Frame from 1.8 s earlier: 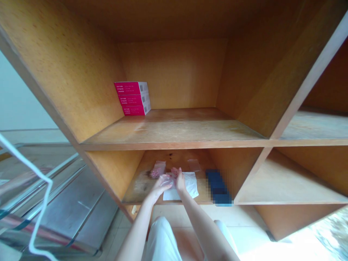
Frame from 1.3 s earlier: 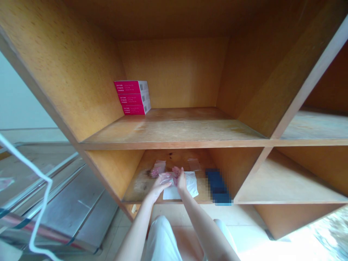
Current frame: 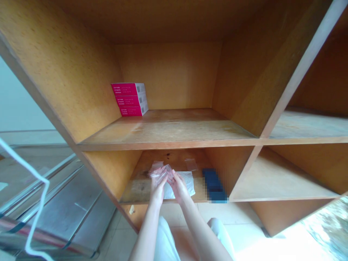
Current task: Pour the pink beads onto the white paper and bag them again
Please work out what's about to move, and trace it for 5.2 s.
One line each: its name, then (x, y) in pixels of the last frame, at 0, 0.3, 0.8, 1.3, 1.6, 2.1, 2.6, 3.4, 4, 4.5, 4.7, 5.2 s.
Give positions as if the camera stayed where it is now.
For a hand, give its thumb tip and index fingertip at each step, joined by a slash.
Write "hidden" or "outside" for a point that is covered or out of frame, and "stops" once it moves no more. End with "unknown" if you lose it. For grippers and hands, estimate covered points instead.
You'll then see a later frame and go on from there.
small clear zip bag: (161, 173) (166, 173) (168, 174) (171, 183) stops
right hand: (175, 172)/(171, 171) (177, 173)/(175, 171) (179, 171)/(178, 171) (176, 174)/(176, 175) (176, 173)/(175, 173) (177, 173)/(176, 176) stops

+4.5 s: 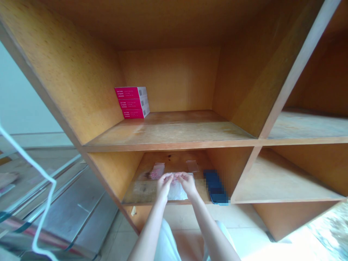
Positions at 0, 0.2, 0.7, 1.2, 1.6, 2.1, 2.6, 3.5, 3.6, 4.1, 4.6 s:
small clear zip bag: (175, 184) (175, 184) (174, 184) (174, 184) (178, 180) (172, 175) (173, 175) (188, 163) stops
left hand: (174, 176)/(173, 175) (173, 175)/(173, 175) (170, 175)/(171, 174) (169, 175)/(172, 173) (174, 183)/(176, 180) (171, 181)/(172, 176) (172, 180)/(173, 176) (165, 181)/(167, 178) stops
right hand: (176, 175)/(175, 177) (177, 175)/(175, 177) (177, 174)/(176, 178) (179, 174)/(175, 176) (184, 170)/(179, 172) (183, 177)/(183, 168) (181, 181)/(179, 175) (194, 163)/(192, 162) (194, 166)/(192, 164) (194, 169)/(194, 162) (193, 168)/(191, 163)

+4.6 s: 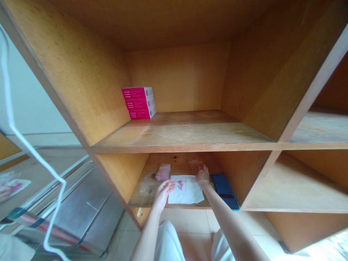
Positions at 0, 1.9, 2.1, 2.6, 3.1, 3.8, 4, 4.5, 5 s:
small clear zip bag: (163, 173) (163, 173) (163, 173) (166, 172) (169, 173) (176, 176) (178, 180) (174, 188) (173, 190)
left hand: (170, 184)/(172, 181) (169, 170)/(168, 172) (167, 172)/(167, 175) (167, 172)/(167, 177) unknown
right hand: (200, 171)/(198, 165) (194, 181)/(190, 176) (194, 181)/(190, 176) (194, 181)/(190, 176) (194, 181)/(190, 176) (193, 176)/(189, 174) (185, 176)/(181, 177) (173, 184)/(174, 185) (174, 186)/(172, 190)

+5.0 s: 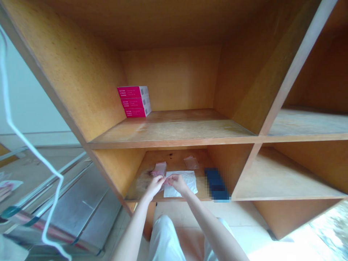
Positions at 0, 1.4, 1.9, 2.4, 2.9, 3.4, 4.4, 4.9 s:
small clear zip bag: (167, 181) (165, 177) (165, 178) (165, 177) (166, 174) (163, 176) (163, 176) (167, 176)
left hand: (166, 178)/(166, 183) (163, 178)/(162, 184) (161, 177)/(161, 182) (164, 176)/(163, 182) (170, 186)/(171, 185) (169, 180)/(167, 168) (166, 180)/(165, 173) (170, 180)/(169, 173)
right hand: (169, 180)/(167, 184) (168, 179)/(163, 178) (164, 181)/(162, 178) (166, 177)/(166, 183) (168, 170)/(169, 172) (169, 173)/(167, 173) (183, 167)/(177, 166) (181, 168)/(174, 167)

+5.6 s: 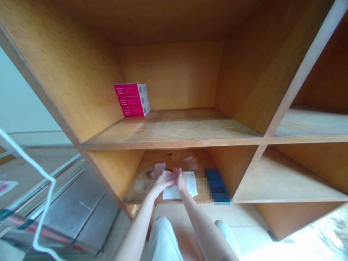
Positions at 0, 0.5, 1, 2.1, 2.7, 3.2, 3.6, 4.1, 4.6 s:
small clear zip bag: (169, 176) (170, 176) (171, 175) (163, 173) (166, 173) (171, 181) (171, 181) (170, 179) (174, 183)
left hand: (175, 182)/(173, 174) (177, 184)/(175, 174) (177, 182)/(175, 175) (170, 176)/(165, 168) (166, 178)/(165, 170) (169, 176)/(169, 174) (169, 174)/(168, 171) (170, 173)/(171, 173) (174, 175)/(176, 175)
right hand: (181, 169)/(173, 168) (182, 169)/(173, 168) (182, 169)/(174, 168) (175, 173)/(171, 174) (175, 173)/(175, 174) (177, 176)/(177, 176) (176, 179)/(178, 180) (175, 175)/(176, 175) (177, 174)/(177, 176)

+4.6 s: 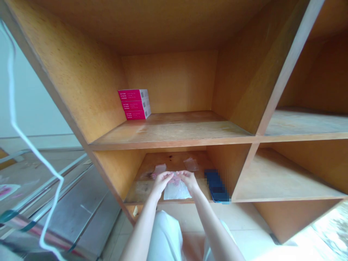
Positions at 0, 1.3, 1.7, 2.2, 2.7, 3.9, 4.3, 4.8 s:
small clear zip bag: (174, 182) (175, 181) (176, 181) (174, 181) (172, 180) (190, 163) stops
left hand: (174, 175)/(176, 174) (175, 174)/(175, 175) (175, 175)/(175, 175) (170, 176)/(171, 176) (167, 173)/(169, 173) (161, 177)/(162, 178) stops
right hand: (177, 174)/(177, 175) (177, 172)/(178, 176) (177, 174)/(177, 176) (179, 173)/(176, 178) (180, 179)/(177, 175) (191, 164)/(190, 160) (188, 166)/(185, 162) (187, 164)/(185, 160)

